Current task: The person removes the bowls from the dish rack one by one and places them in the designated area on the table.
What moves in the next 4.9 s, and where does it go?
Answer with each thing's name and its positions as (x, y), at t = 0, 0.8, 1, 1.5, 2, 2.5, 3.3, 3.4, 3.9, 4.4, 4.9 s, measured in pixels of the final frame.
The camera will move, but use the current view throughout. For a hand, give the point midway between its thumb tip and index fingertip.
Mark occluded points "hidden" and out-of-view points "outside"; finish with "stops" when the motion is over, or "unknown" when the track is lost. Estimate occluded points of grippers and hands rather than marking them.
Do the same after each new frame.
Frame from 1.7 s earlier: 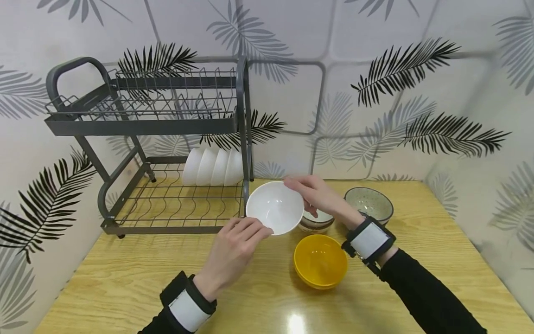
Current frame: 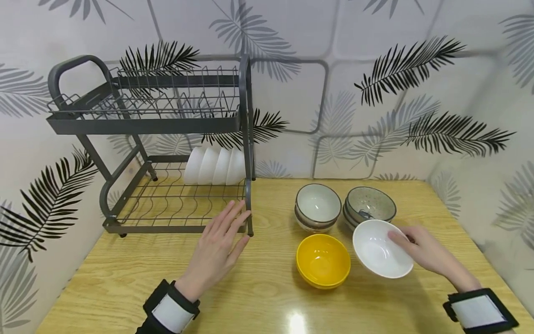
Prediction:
white bowl: (382, 249) (380, 265) (380, 267) stops
left hand: (252, 220) (248, 219) (248, 219) (248, 220) (246, 220) (231, 205) (202, 173) (201, 172) (199, 168) (201, 166) (196, 168)
right hand: (381, 233) (378, 248) (377, 249) (375, 248) (375, 248) (379, 241) (385, 232) (386, 231) (383, 229) (375, 233) (370, 237)

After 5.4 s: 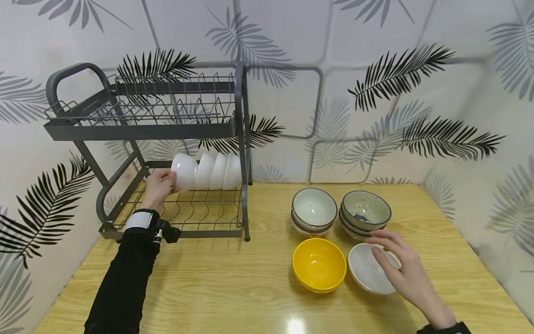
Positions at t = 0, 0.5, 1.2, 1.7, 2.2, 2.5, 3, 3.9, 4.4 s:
white bowl: (184, 172) (178, 165) (226, 193) (258, 214) (292, 233) (308, 243) (323, 247) (373, 251) (380, 262)
left hand: (185, 171) (178, 171) (222, 202) (254, 226) (285, 248) (296, 257) (308, 261) (351, 272) (359, 281)
right hand: (364, 240) (359, 240) (339, 235) (320, 230) (322, 220) (323, 221) (334, 229) (375, 230) (382, 242)

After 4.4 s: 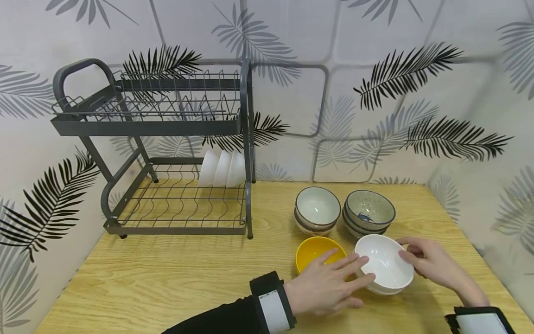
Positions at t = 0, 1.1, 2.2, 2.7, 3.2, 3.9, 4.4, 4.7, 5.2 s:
left hand: (363, 281) (360, 285) (312, 239) (270, 204) (231, 177) (213, 171) (217, 168) (216, 170) (207, 172)
right hand: (385, 242) (384, 247) (385, 231) (383, 231) stops

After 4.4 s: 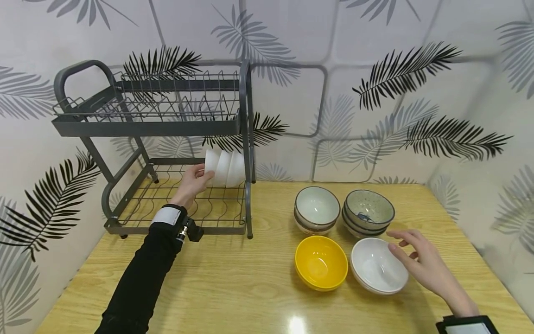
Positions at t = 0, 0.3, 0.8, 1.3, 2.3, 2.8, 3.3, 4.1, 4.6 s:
white bowl: (211, 166) (211, 166) (207, 169) (201, 167) (213, 178) (251, 197) (284, 229) (290, 239) (293, 239)
left hand: (217, 168) (216, 170) (207, 172) (199, 171) (210, 188) (243, 206) (270, 230) (275, 237) (277, 237)
right hand: (379, 233) (381, 233) (380, 232) (380, 227) (358, 211) (337, 206) (311, 209) (299, 234) (308, 241)

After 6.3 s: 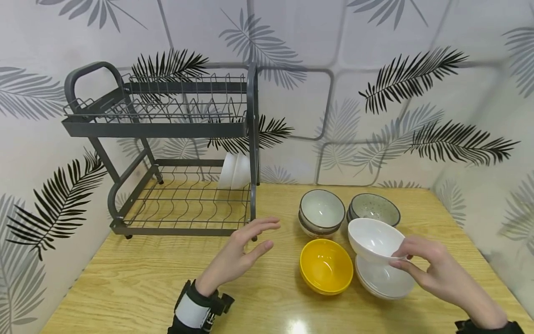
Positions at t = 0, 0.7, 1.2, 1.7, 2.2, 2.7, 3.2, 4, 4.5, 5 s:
white bowl: (376, 241) (386, 252) (385, 257) (384, 259) stops
right hand: (382, 258) (393, 269) (392, 273) (388, 275) (386, 275) (385, 276) (384, 275) (386, 279) (385, 279) (385, 271)

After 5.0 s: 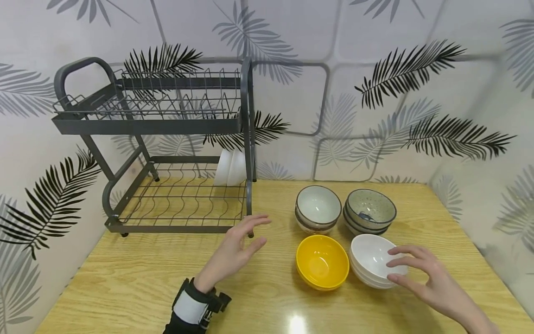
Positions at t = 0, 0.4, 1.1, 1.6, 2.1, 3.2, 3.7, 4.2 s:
white bowl: (223, 168) (223, 168) (224, 166) (223, 166) (220, 167) (201, 171) (209, 176) (217, 179)
left hand: (270, 224) (233, 186) (225, 173) (226, 173) (219, 170) (199, 175) (207, 184) (215, 190)
right hand: (381, 266) (375, 256) (371, 253) (368, 255) (370, 257) (372, 257) (374, 252) (375, 247)

